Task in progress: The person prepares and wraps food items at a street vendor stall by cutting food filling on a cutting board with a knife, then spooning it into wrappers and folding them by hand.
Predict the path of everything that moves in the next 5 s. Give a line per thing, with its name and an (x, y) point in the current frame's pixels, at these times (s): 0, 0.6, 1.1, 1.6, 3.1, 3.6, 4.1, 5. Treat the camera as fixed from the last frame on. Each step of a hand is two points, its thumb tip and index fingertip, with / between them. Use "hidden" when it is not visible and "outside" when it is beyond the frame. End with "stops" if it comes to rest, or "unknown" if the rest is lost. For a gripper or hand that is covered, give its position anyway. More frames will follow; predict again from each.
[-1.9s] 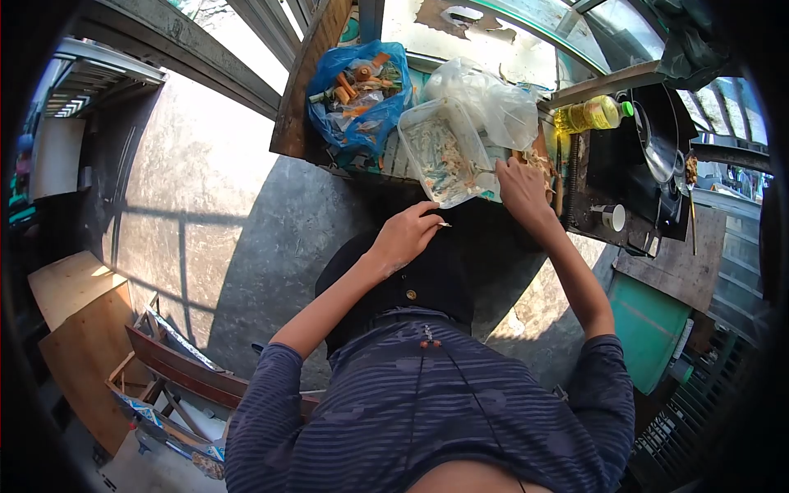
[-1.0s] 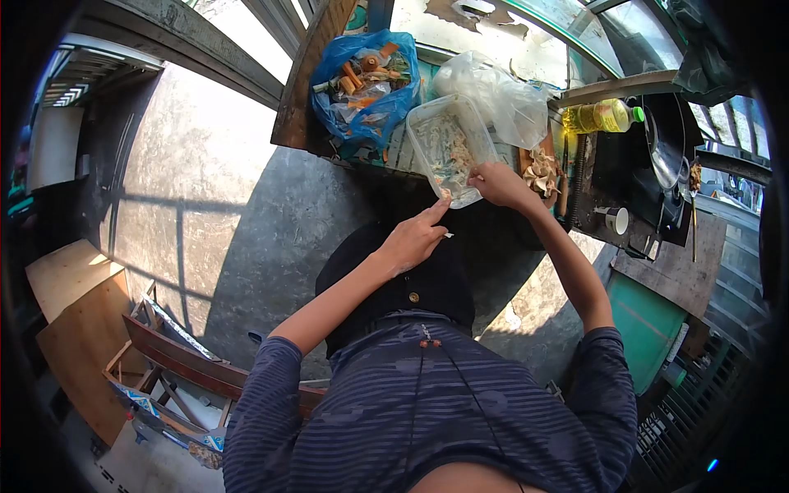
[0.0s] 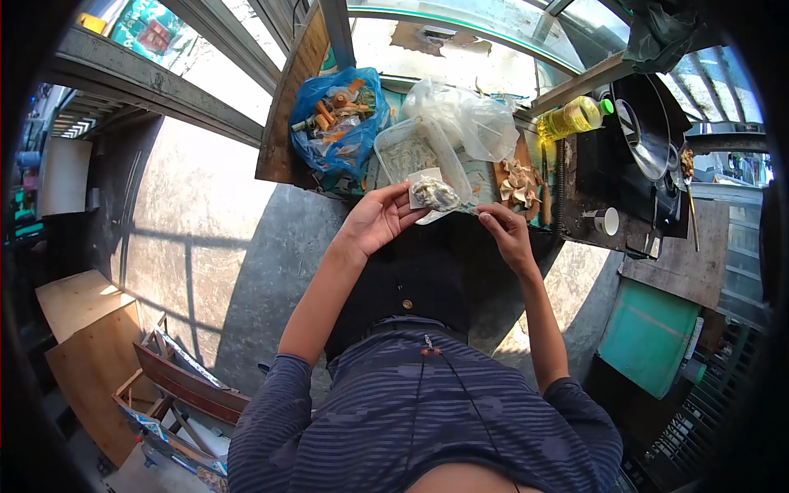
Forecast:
metal spoon: (455, 205) (485, 198) hidden hidden hidden hidden hidden (463, 191)
square wonton wrapper: (424, 187) (406, 185) (455, 190) (520, 206) (533, 156) hidden hidden hidden
square wonton wrapper: hidden hidden hidden hidden hidden hidden (512, 128) (413, 211)
left hand: (401, 183)/(420, 183) (382, 181)/(400, 179) (437, 185)/(450, 183) (517, 210)/(520, 198) (508, 245)/(507, 230) unknown
right hand: (481, 216)/(474, 211) (508, 212)/(501, 209) (473, 205)/(470, 183) (527, 214)/(529, 196) (538, 161)/(537, 154) (528, 141)/(524, 131) (514, 133)/(515, 122) (471, 194)/(478, 173)

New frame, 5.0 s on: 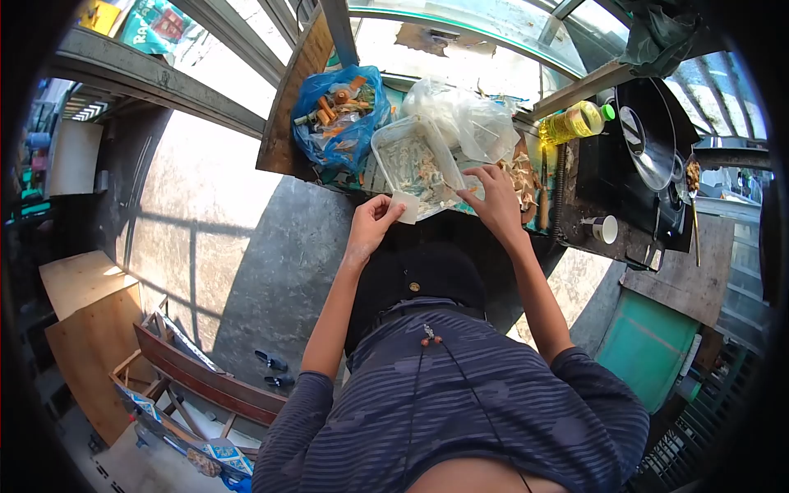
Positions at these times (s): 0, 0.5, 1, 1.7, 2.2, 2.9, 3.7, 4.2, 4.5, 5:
metal spoon: (454, 190) (445, 164) (428, 196) (455, 192) (456, 211) hidden hidden (453, 197) stops
square wonton wrapper: (404, 207) (412, 238) (409, 235) (408, 200) (417, 194) (425, 198) (545, 219) (558, 239) (556, 180) (542, 160)
left hand: (402, 206)/(401, 209) (402, 239)/(403, 236) (401, 240)/(400, 236) (392, 200)/(403, 198) (396, 189)/(409, 188) (405, 194)/(417, 192) (530, 232)/(539, 208) (546, 246)/(554, 232) (529, 244)/(530, 221) (466, 256)/(463, 238)
right hand: (462, 193)/(470, 173) (472, 191)/(463, 173) (444, 209)/(441, 205) (480, 208)/(468, 203) (483, 231)/(477, 218) (439, 215)/(438, 198) (552, 225)/(547, 212) (563, 245)/(562, 233) (556, 185)/(556, 180) (540, 168)/(541, 156)

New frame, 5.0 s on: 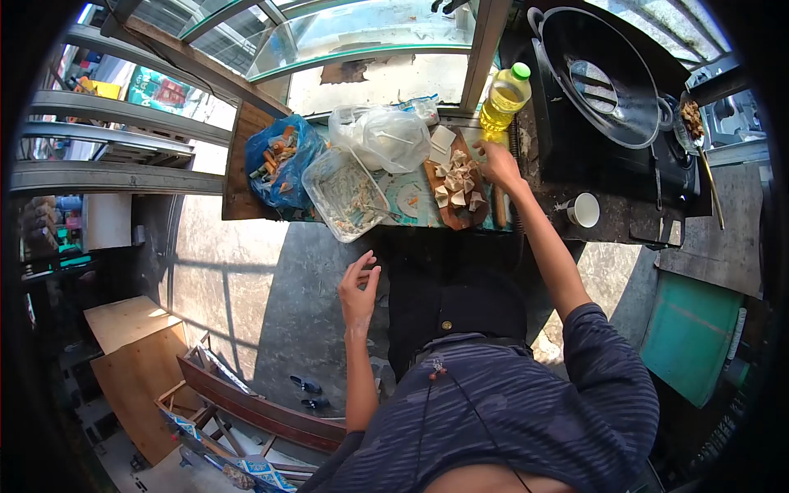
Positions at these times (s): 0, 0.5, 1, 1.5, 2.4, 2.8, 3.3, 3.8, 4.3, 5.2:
metal spoon: (385, 212) (385, 212) (385, 212) (380, 207) (372, 224) (372, 207) (360, 222) (390, 213) (384, 214) (375, 216)
square wonton wrapper: hidden (441, 133) (417, 157) (323, 256) (337, 259) (322, 247) (306, 216) (278, 208) (337, 211) (452, 225)
left hand: (376, 268)/(371, 252) (346, 276)/(339, 260) (331, 238)/(331, 225) (316, 258)/(320, 254) (329, 264)/(335, 259) (316, 247)/(326, 245) (291, 216)/(308, 212) (275, 212)/(294, 209) (320, 210)/(331, 209) (442, 215)/(457, 218)
right hand: (475, 160)/(475, 147) (445, 135)/(448, 124) (418, 155)/(424, 153) (381, 226)/(384, 208) (360, 224)/(367, 221) (371, 216)/(369, 219) (356, 244)/(354, 238) (389, 234)/(388, 227) (345, 233)/(347, 212) (460, 235)/(459, 216)

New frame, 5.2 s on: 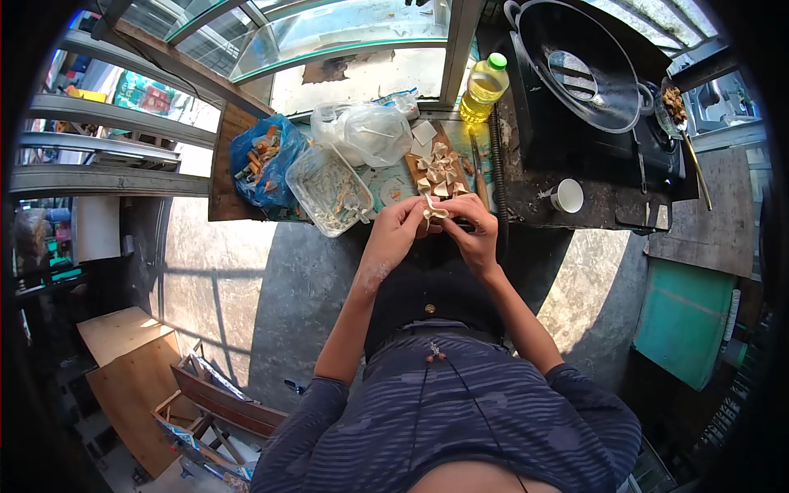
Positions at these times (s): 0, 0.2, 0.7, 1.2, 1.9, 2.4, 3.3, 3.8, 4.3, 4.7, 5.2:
metal spoon: (359, 212) (359, 212) (359, 212) (359, 212) (359, 212) (359, 212) (355, 206) (348, 221) (334, 203) (337, 217) (353, 196)
square wonton wrapper: (433, 211) (447, 209) (445, 228) (455, 199) hidden hidden hidden hidden hidden hidden hidden
square wonton wrapper: hidden hidden hidden hidden (419, 131) (417, 134) (301, 244) (307, 250) (281, 225) (280, 220) (264, 206)
left hand: (422, 201)/(438, 204) (426, 207)/(442, 198) (437, 233)/(436, 215) (396, 218)/(398, 209) (356, 244)/(358, 236) (322, 246)/(326, 238) (307, 249)/(313, 244) (315, 256)/(320, 252) (282, 224)/(297, 217) (278, 217)/(293, 212) (259, 207)/(275, 199)
right hand: (441, 221)/(439, 202) (458, 216)/(456, 202) (452, 236)/(452, 223) (466, 205)/(465, 198) (453, 170)/(452, 159) (426, 132)/(428, 124) (355, 210)/(358, 202) (340, 225)/(343, 219) (337, 220)/(334, 217) (341, 237)/(340, 232) (354, 217)/(354, 204)

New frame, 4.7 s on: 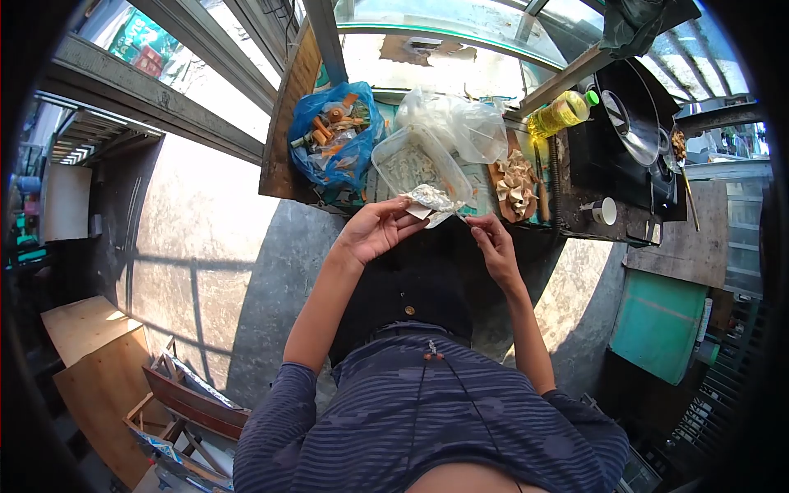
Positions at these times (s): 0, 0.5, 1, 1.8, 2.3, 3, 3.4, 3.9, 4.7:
metal spoon: (446, 208) (459, 188) (459, 188) (459, 188) (459, 188) (459, 188) (459, 188) (459, 188) hidden
square wonton wrapper: (423, 203) (402, 182) (504, 197) (586, 222) (581, 229) (528, 127) hidden hidden hidden
square wonton wrapper: hidden hidden hidden hidden hidden hidden hidden (500, 145) (456, 198)
left hand: (402, 199)/(418, 196) (382, 183)/(395, 177) (484, 197)/(488, 194) (565, 222)/(566, 214) (558, 236)/(559, 222) (504, 214)/(491, 194) (439, 234)/(427, 220) (413, 231)/(403, 215) (419, 216)/(421, 204)
right hand: (473, 230)/(467, 225) (479, 210)/(480, 197) (508, 214)/(510, 185) (575, 228)/(578, 214) (573, 234)/(575, 213) (520, 135)/(520, 123) (513, 147)/(506, 133) (507, 151)/(504, 136) (466, 200)/(474, 164)

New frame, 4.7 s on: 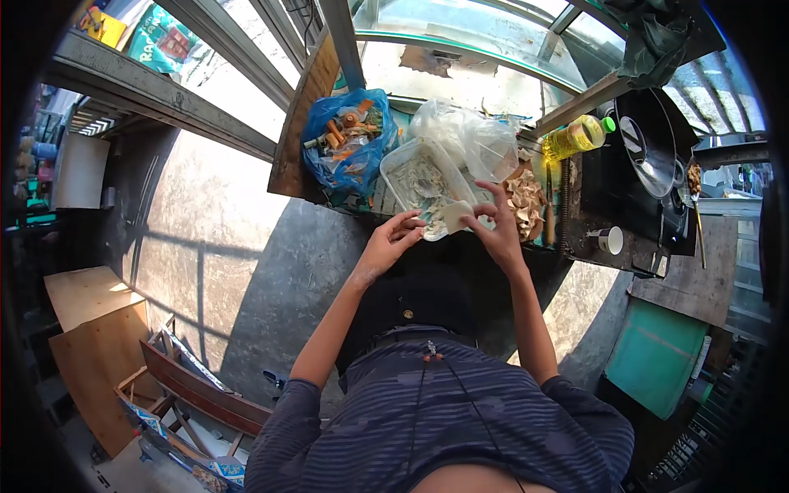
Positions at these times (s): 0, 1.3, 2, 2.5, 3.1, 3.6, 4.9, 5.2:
metal spoon: hidden (454, 204) (460, 195) (440, 224) (435, 219) (437, 223) (438, 184) (435, 221)
square wonton wrapper: (457, 216) (415, 238) hidden hidden hidden hidden hidden hidden
right hand: (466, 219)/(479, 184) (471, 212)/(468, 210) (473, 205)/(478, 207) (446, 223)/(447, 225) (455, 221)/(458, 221) (461, 221)/(460, 222) (455, 191)/(448, 187) (456, 218)/(449, 217)

